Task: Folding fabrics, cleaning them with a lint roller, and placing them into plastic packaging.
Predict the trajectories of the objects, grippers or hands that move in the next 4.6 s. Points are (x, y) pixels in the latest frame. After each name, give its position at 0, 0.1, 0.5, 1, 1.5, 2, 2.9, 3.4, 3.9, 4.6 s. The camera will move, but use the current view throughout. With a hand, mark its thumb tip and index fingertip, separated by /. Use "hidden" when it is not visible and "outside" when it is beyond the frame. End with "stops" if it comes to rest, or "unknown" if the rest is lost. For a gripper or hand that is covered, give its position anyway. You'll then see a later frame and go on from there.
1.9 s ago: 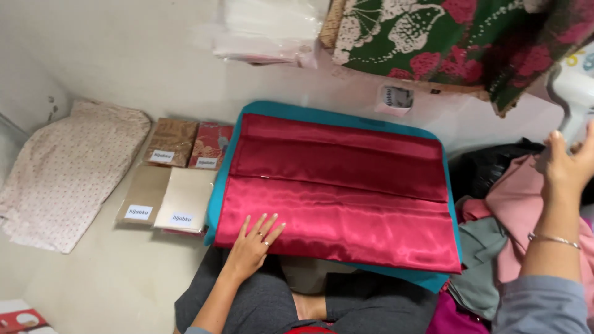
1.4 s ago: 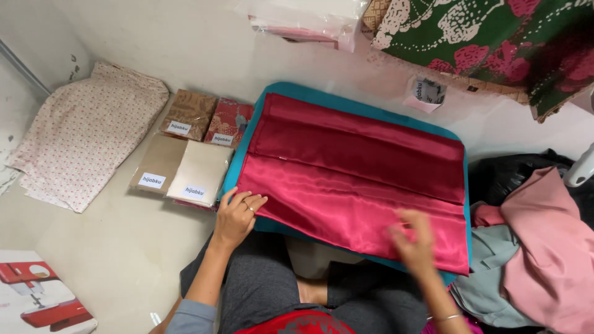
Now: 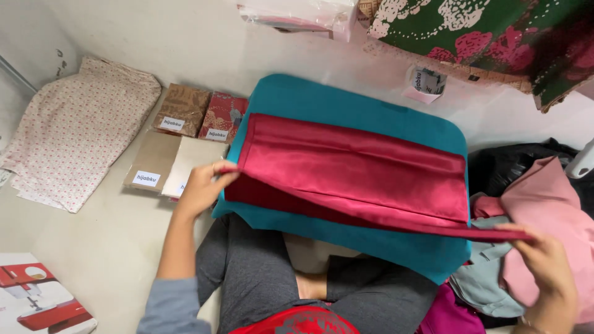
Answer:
red satin fabric: (353, 186) (359, 176) (355, 162) (352, 161) (364, 169) (347, 179) (347, 169) stops
white lint roller: (584, 160) (584, 160) (584, 160) (584, 160) (584, 160) (584, 160) (584, 160) (584, 160) (462, 158) (320, 156)
left hand: (235, 175)/(241, 170) (247, 136)/(249, 137) (262, 115)/(256, 113) (268, 118)/(265, 115) (243, 130)/(246, 124) (263, 126)/(260, 121) (317, 156)/(316, 137) (306, 148)/(302, 126) (305, 147)/(298, 123) (296, 144)/(300, 125)
right hand: (509, 241)/(501, 226) (492, 192)/(493, 193) (453, 157)/(460, 155) (441, 144)/(453, 152) (507, 181)/(509, 175) (457, 173)/(465, 170) (336, 162)/(343, 144) (434, 169)/(450, 163) unknown

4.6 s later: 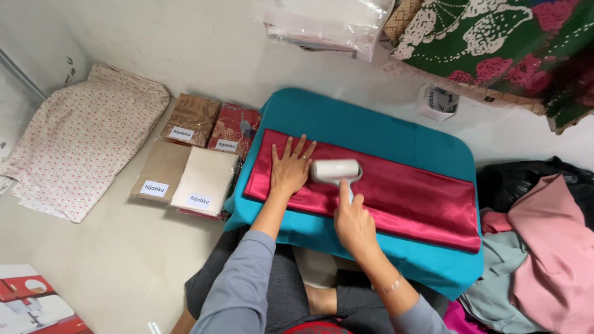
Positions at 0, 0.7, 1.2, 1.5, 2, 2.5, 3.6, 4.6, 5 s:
white lint roller: (338, 176) (368, 196) (410, 219) (460, 184) (487, 231) (504, 220) (294, 189) (352, 166) (371, 213)
left hand: (311, 162)/(315, 144) (319, 165)/(314, 143) (320, 167)/(312, 142) (319, 169)/(312, 145) (318, 169)/(310, 146) (317, 168)/(310, 145) (270, 150)/(280, 131) (305, 176)/(300, 151) (307, 179)/(299, 150)
right hand: (343, 210)/(343, 184) (362, 230)/(370, 203) (387, 255)/(401, 227) (421, 213)/(433, 196) (447, 263)/(459, 244) (462, 251)/(470, 235) (296, 219)/(304, 194) (341, 190)/(357, 170) (364, 247)/(377, 221)

